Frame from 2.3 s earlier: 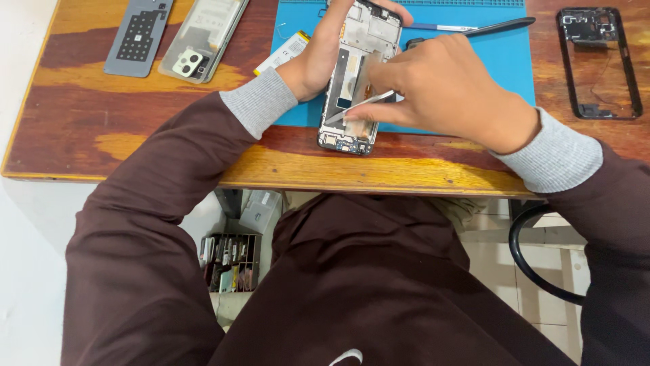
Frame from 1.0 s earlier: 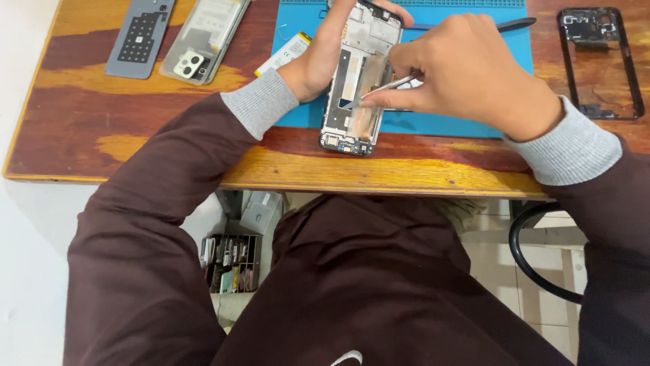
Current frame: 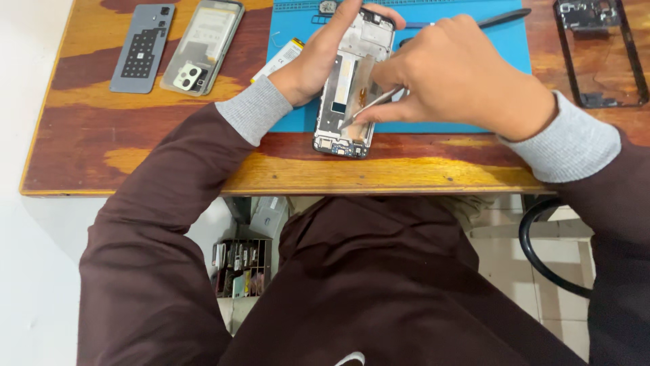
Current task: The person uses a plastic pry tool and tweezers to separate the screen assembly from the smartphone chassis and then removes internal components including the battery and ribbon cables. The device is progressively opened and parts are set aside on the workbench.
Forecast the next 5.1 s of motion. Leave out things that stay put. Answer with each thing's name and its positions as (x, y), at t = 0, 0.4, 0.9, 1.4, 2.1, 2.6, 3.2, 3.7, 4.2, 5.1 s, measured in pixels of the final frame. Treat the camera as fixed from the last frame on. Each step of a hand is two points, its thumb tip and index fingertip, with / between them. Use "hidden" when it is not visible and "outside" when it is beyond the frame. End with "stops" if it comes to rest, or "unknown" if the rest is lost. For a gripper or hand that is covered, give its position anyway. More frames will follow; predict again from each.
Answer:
thin metal pry tool: (373, 106) (372, 108) (373, 106) (366, 108) (368, 112) (376, 104) (375, 104) (376, 106) (375, 106) (366, 95)
right hand: (363, 129)/(387, 91) (363, 133)/(385, 95) (363, 133)/(386, 93) (357, 130)/(375, 95) (357, 131)/(373, 94) (364, 132)/(389, 95) (363, 127)/(385, 87) (365, 129)/(387, 88) (364, 128)/(384, 89) (357, 119)/(382, 94)

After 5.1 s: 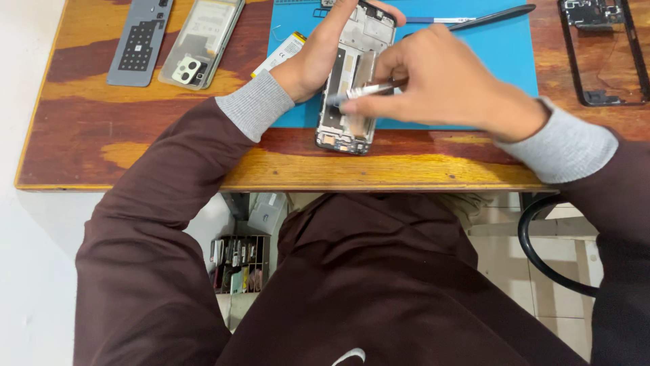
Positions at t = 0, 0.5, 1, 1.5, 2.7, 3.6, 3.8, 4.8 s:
opened smartphone chassis: (355, 77) (356, 76) (366, 74) (366, 79) (369, 82) (367, 74) (369, 69) (356, 56)
thin metal pry tool: (366, 91) (361, 74) (354, 88) (362, 93) (367, 87) (375, 39) (374, 40) (369, 45)
orange ribbon cable with clear film: (361, 91) (361, 91) (361, 91) (367, 91) (386, 87) (386, 75) (388, 67) (374, 55)
left hand: outside/(394, 22) (375, 17)/(388, 37) (372, 27)/(382, 49) (379, 30)/(389, 51) (374, 32)/(386, 41) (345, 17)/(370, 31) (350, 56)/(360, 47) (346, 23)/(349, 27)
right hand: (357, 116)/(381, 91) (374, 94)/(394, 102) (362, 110)/(367, 115) (372, 115)/(382, 119) (389, 108)/(394, 115) (395, 67)/(405, 57) (398, 54)/(401, 48) (371, 72)/(390, 52)

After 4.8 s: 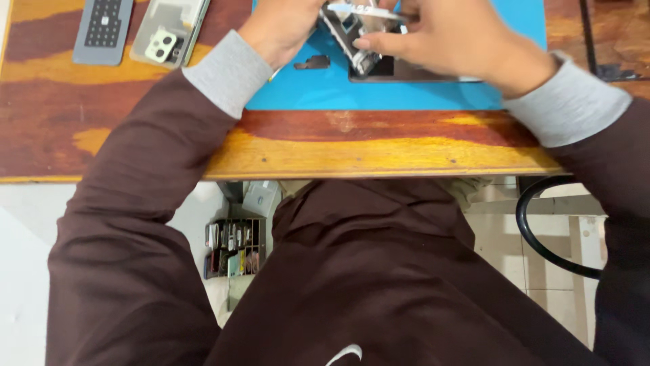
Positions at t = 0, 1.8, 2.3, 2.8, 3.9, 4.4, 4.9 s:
opened smartphone chassis: (350, 25) (357, 14) hidden hidden outside outside outside
thin metal pry tool: (366, 11) outside hidden hidden hidden hidden hidden
orange ribbon cable with clear film: (372, 22) (380, 4) outside outside outside outside outside
right hand: (368, 42)/(389, 20) (386, 3)/(397, 7) (408, 15)/outside (394, 42)/(357, 10) (387, 27)/(359, 2) (371, 25)/outside (367, 13)/outside

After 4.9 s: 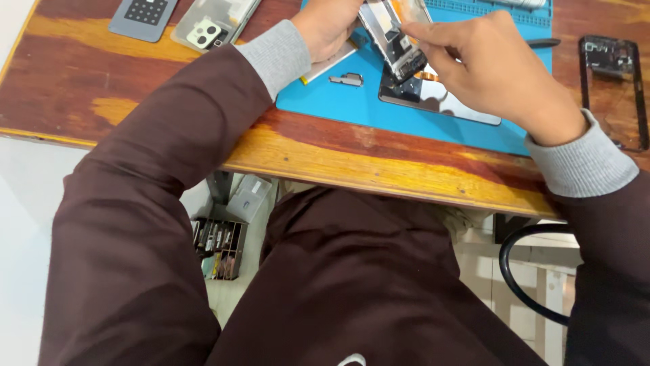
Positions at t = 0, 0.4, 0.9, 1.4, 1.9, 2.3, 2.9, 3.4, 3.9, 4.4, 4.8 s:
opened smartphone chassis: (392, 25) (393, 23) (388, 24) (390, 19) (383, 8) (382, 11) (383, 9) (385, 6) (389, 8) (391, 3) (395, 1)
thin metal pry tool: hidden hidden hidden (442, 50) (439, 45) (443, 40) (442, 45) (442, 49) (456, 51) (466, 50) (463, 48)
orange ribbon cable with clear film: (408, 15) (409, 13) (406, 12) (407, 7) outside outside outside outside (416, 2) (419, 6) (422, 1)
right hand: (417, 40)/(401, 21) (421, 33)/(399, 13) (425, 43)/(407, 22) (419, 35)/(403, 16) (421, 31)/(400, 6) (416, 24)/(402, 1) (415, 34)/(399, 8) (416, 38)/(398, 9) (430, 40)/(409, 8) (443, 52)/(416, 23) (435, 42)/(417, 11)

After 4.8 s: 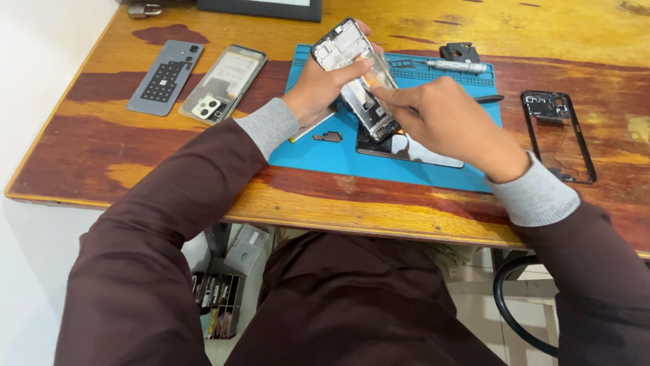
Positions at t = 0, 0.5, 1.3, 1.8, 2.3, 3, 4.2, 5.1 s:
left hand: (368, 64)/(369, 33) (369, 64)/(369, 33) (365, 60)/(364, 31) (365, 59)/(363, 30) (365, 57)/(363, 29) (368, 63)/(369, 37) (366, 46)/(377, 35) (355, 34)/(374, 34)

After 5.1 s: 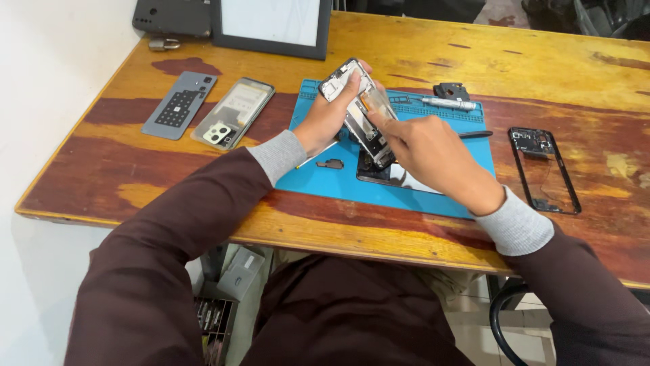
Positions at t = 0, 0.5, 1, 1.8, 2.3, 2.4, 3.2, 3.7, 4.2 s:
opened smartphone chassis: (365, 112) (365, 113) (365, 114) (348, 111) (350, 119) (348, 119) (353, 120) stops
orange ribbon cable with clear film: (377, 107) (380, 106) (383, 107) (366, 128) (366, 128) (366, 128) (372, 128) (389, 122) (391, 126)
left hand: (355, 70)/(371, 70) (359, 73)/(375, 74) (361, 76)/(376, 75) (356, 73)/(373, 71) (354, 71)/(379, 81) (352, 69)/(377, 84) (353, 78)/(375, 86) (366, 93)/(378, 87) (363, 107)/(387, 87)
right hand: (385, 133)/(371, 112) (390, 133)/(375, 114) (387, 133)/(372, 113) (438, 106)/(449, 104) (427, 111)/(430, 101) (415, 107)/(428, 96) (379, 132)/(386, 125) (406, 102)/(414, 105) (404, 97)/(416, 97)

